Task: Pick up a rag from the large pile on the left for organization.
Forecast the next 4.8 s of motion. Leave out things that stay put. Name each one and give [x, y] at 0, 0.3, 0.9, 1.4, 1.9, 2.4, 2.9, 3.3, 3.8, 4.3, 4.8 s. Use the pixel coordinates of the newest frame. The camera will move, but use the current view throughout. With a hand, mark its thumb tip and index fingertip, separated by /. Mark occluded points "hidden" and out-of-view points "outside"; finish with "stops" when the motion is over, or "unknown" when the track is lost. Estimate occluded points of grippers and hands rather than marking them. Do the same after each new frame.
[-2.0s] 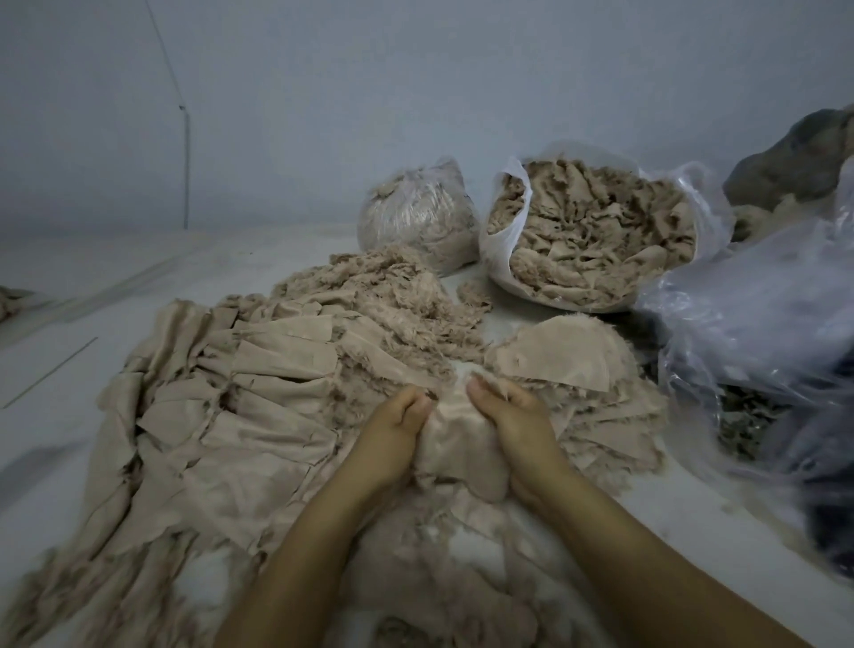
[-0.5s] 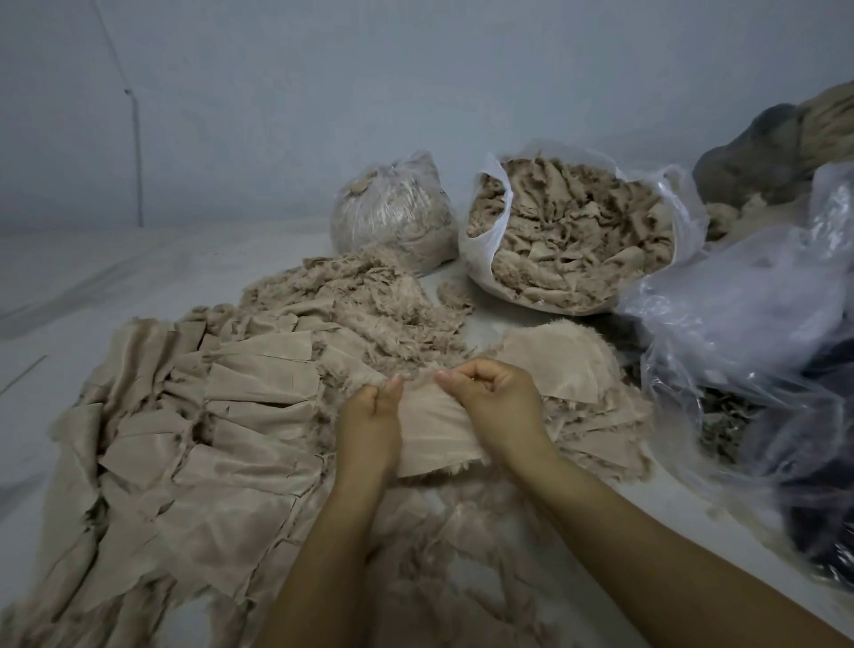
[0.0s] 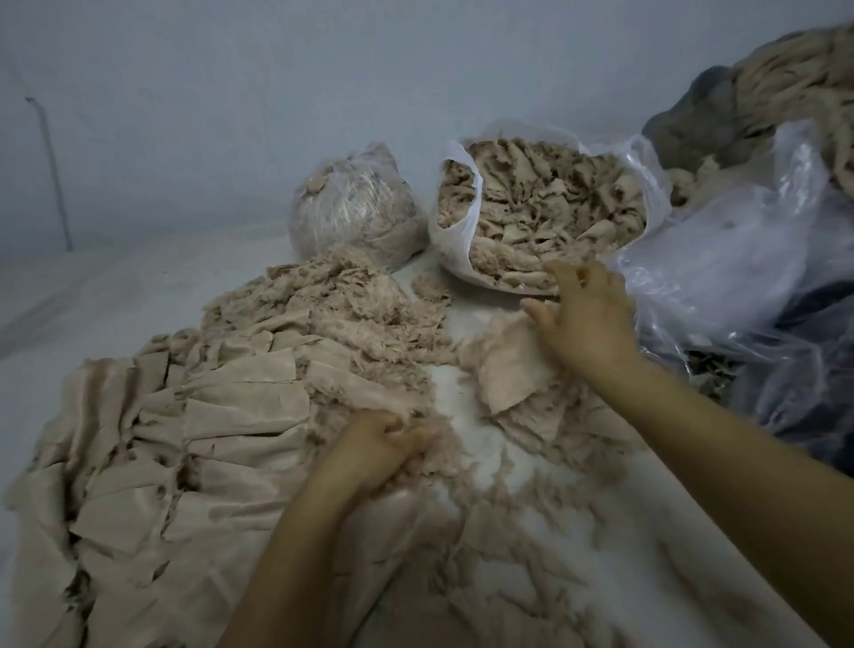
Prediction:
square beige rag: [518, 363] [544, 358] [549, 333] stops
small frayed beige rag: hidden hidden [381, 522] [383, 534] [404, 493] [460, 441] [488, 462] [522, 415] [587, 435] [603, 430] [590, 465]
left hand: [434, 423]/[410, 447] [402, 473]/[382, 498] [355, 478]/[348, 495] [416, 446]/[412, 450] [386, 402]/[388, 424] [404, 421]/[401, 443] [477, 410]/[463, 432] [487, 411]/[479, 408] [465, 426]/[473, 444] [580, 481]/[580, 456] [547, 455]/[522, 418]
right hand: [526, 298]/[547, 274] [527, 380]/[535, 347] [502, 449]/[484, 430] [427, 451]/[428, 454] [425, 424]/[424, 441] [473, 376]/[469, 396] [480, 390]/[451, 415] [512, 370]/[509, 403] [600, 400]/[606, 421] [568, 454]/[559, 439] [552, 448]/[562, 430]

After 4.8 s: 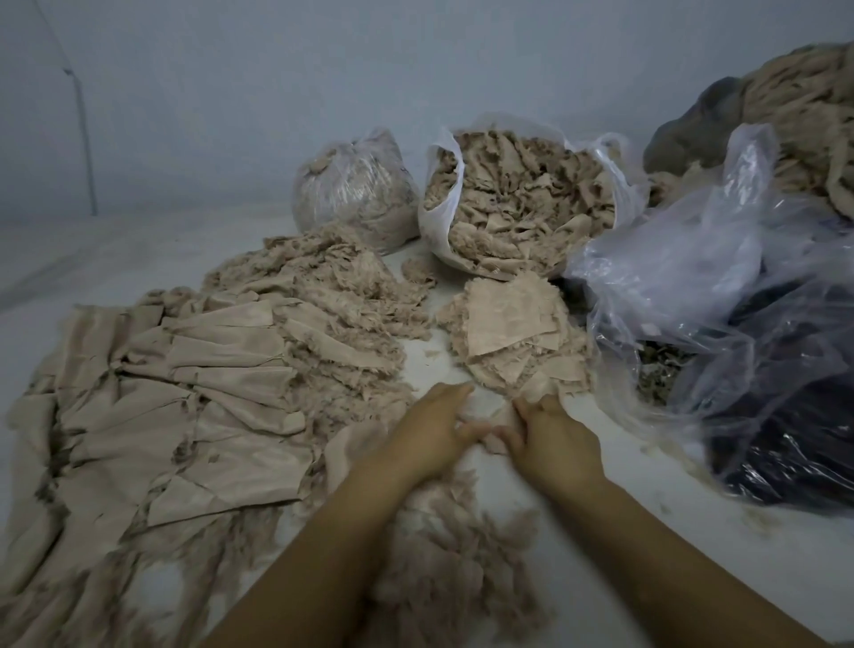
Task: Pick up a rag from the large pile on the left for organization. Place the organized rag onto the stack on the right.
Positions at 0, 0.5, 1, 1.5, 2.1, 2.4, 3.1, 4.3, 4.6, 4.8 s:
small frayed beige rag: [514, 421] [484, 428] [509, 418] [509, 418] [509, 418] [509, 418] hidden hidden hidden hidden
beige rag piece: [352, 452] [354, 473] [341, 446] [423, 429] [369, 428] [407, 404] [508, 405] [524, 403] stops
large beige cut fabric sheet: [167, 408] [167, 408] [167, 408] [167, 408] [167, 408] [167, 408] [167, 408] [204, 408] [233, 305] [277, 453]
left hand: [488, 418]/[474, 387] [401, 428]/[405, 412] [364, 400]/[367, 411] [305, 373]/[299, 411] [392, 370]/[395, 395] [400, 371]/[424, 383] [326, 426]/[340, 435] [93, 368]/[64, 392] [52, 270]/[60, 277] [117, 421]/[75, 434]
right hand: [497, 415]/[513, 403] [492, 398]/[498, 377] [342, 423]/[363, 424] [424, 380]/[425, 399] [416, 367]/[400, 393] [408, 359]/[404, 376] [496, 376]/[519, 347] [284, 311]/[280, 312] [383, 186]/[369, 190] [422, 343]/[416, 348]

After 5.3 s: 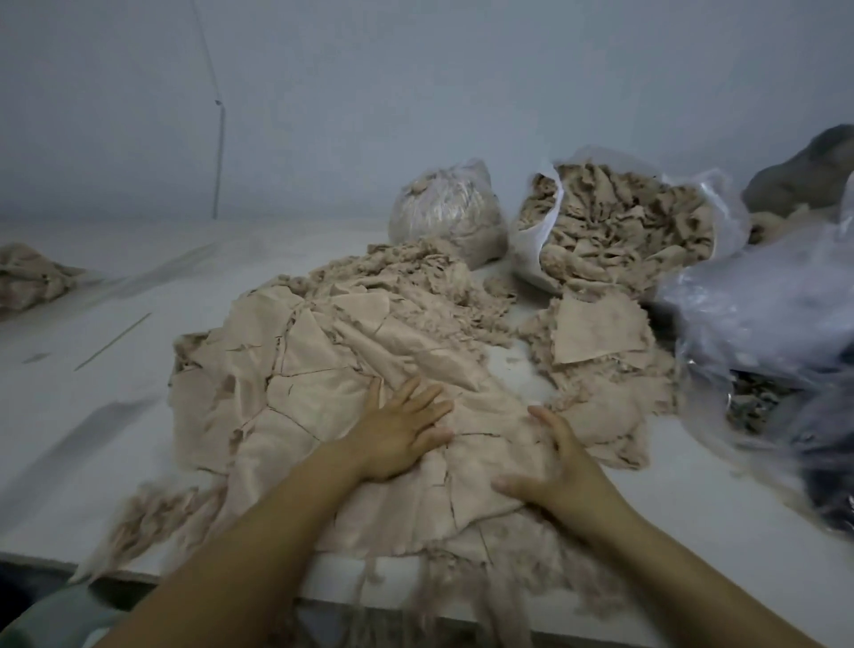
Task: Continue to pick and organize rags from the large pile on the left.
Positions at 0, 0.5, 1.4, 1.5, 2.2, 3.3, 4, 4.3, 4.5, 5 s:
large beige cut fabric sheet: [347, 421] [336, 368] stops
frayed beige rag: hidden [470, 426] [479, 449] [480, 445] [500, 443] [551, 407] [557, 418] [565, 423] [565, 422] [560, 439]
left hand: [445, 427]/[450, 395] [434, 370]/[434, 374] [477, 428]/[488, 395] [475, 426]/[484, 391] [492, 379]/[496, 398] [510, 426]/[513, 425] [453, 444]/[448, 444] [453, 452]/[451, 450] [527, 448]/[507, 439] [459, 438]/[452, 449]
right hand: [488, 479]/[515, 410] [478, 398]/[473, 393] [486, 426]/[495, 426] [493, 425]/[505, 430] [484, 416]/[492, 423] [561, 354]/[560, 346] [560, 369]/[560, 359] [566, 378]/[568, 369] [560, 372]/[560, 374] [557, 398]/[555, 392]

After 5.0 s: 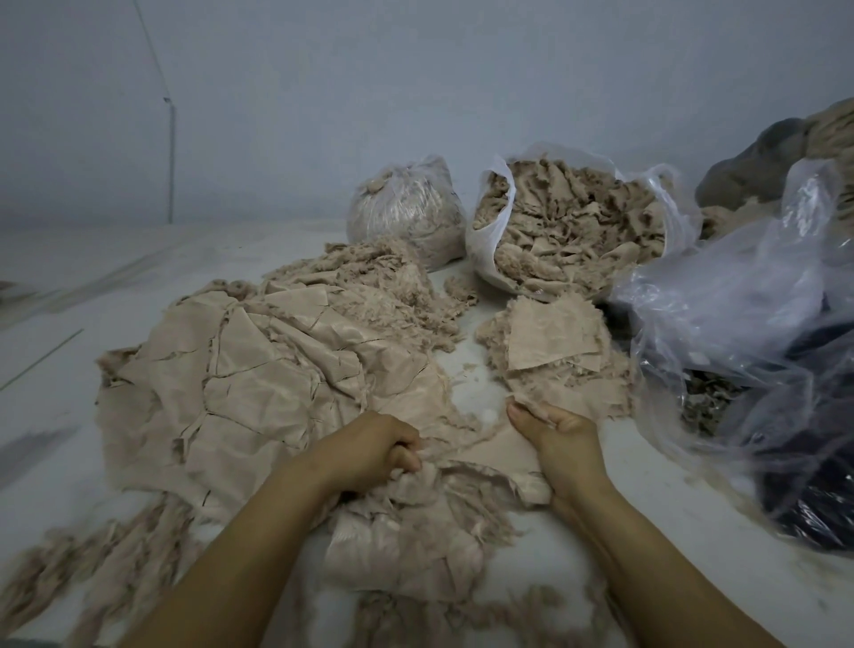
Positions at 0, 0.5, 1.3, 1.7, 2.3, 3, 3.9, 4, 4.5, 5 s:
frayed beige rag: [504, 457] [490, 451] [541, 382] [545, 393] [545, 393] [545, 393] [545, 393] [545, 393] [545, 393] hidden
smooth beige rag: hidden hidden hidden [424, 396] [417, 423] [462, 418] [422, 419] [423, 429] [432, 422] [469, 414]
left hand: [406, 457]/[397, 469] [500, 406]/[486, 398] [444, 356]/[443, 381] [412, 428]/[412, 406] [412, 381]/[425, 369] [417, 391]/[417, 401] [427, 360]/[414, 386] [419, 361]/[406, 389] [436, 365]/[428, 392] [448, 372]/[427, 402]
right hand: [508, 409]/[505, 402] [494, 375]/[477, 402] [545, 351]/[568, 367] [480, 487]/[493, 513] [418, 422]/[441, 432] [487, 369]/[485, 396] [443, 433]/[456, 457] [445, 449]/[464, 476] [463, 418]/[459, 427] [501, 358]/[497, 382]

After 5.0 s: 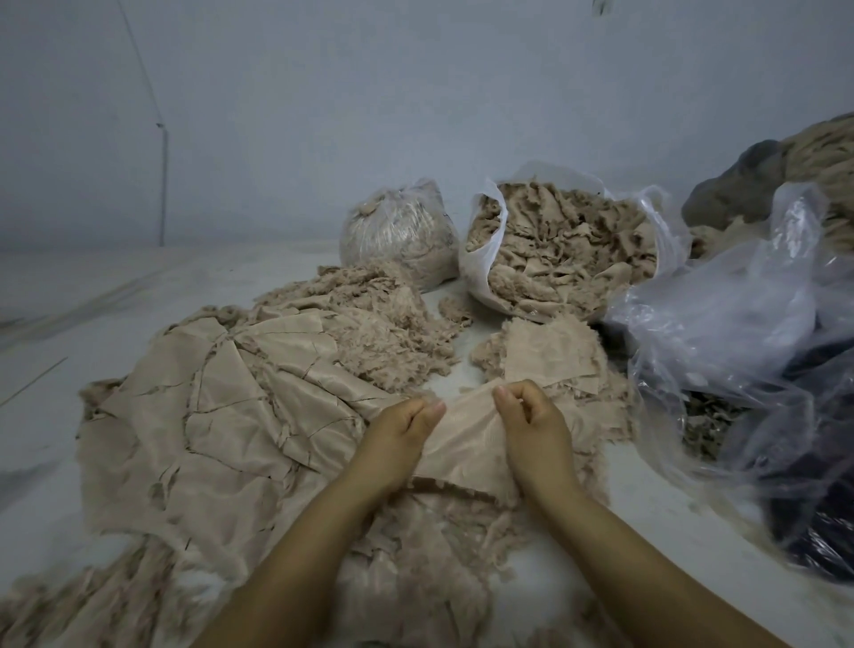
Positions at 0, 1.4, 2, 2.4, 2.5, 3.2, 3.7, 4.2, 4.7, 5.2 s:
smooth beige rag: [467, 444] [543, 432] stops
ragged beige fabric scrap: [427, 561] [396, 562] [397, 572] [404, 555] [406, 561] outside outside stops
small beige rag with frayed edges: hidden hidden hidden hidden hidden hidden [375, 498] [411, 479] [395, 469] [397, 453]
left hand: [444, 400]/[423, 432] [292, 473]/[307, 478] [372, 523]/[365, 530] [361, 520]/[368, 487] [369, 530]/[386, 493] [339, 525]/[335, 494] [348, 461]/[353, 472] [394, 434]/[404, 436] [354, 403]/[362, 414] [393, 394]/[396, 406]
right hand: [499, 384]/[495, 410] [465, 507]/[487, 511] [411, 510]/[426, 530] [444, 458]/[445, 481] [440, 455]/[441, 477] [484, 601]/[492, 618] [400, 466]/[412, 487] [399, 461]/[394, 470] [419, 514]/[442, 529] [344, 499]/[387, 479]

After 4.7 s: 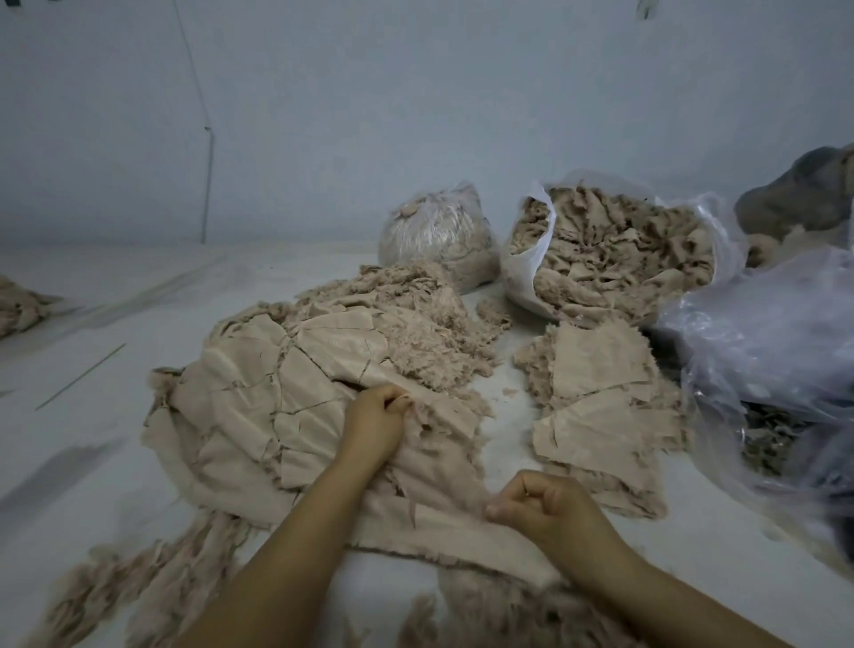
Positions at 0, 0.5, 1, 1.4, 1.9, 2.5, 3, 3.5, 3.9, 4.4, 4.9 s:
small beige rag with frayed edges: [447, 461] [450, 446] [482, 455] [475, 467] [500, 480] [534, 454] [616, 392] [539, 428] [526, 431] [520, 465] [498, 445]
left hand: [404, 396]/[412, 407] [445, 389]/[447, 400] [459, 403]/[465, 414] [457, 422]/[467, 443] [493, 454]/[486, 469] [507, 460]/[486, 484] [509, 506]/[496, 510] [520, 401]/[527, 421] [517, 420]/[519, 408] [508, 405]/[525, 427] [476, 390]/[504, 414]
right hand: [475, 505]/[498, 521] [403, 485]/[440, 471] [498, 446]/[506, 454] [534, 418]/[542, 439] [509, 432]/[526, 455] [568, 402]/[562, 429] [649, 401]/[641, 400] [534, 413]/[539, 419] [543, 418]/[530, 428] [543, 416]/[525, 427] [518, 428]/[518, 421]

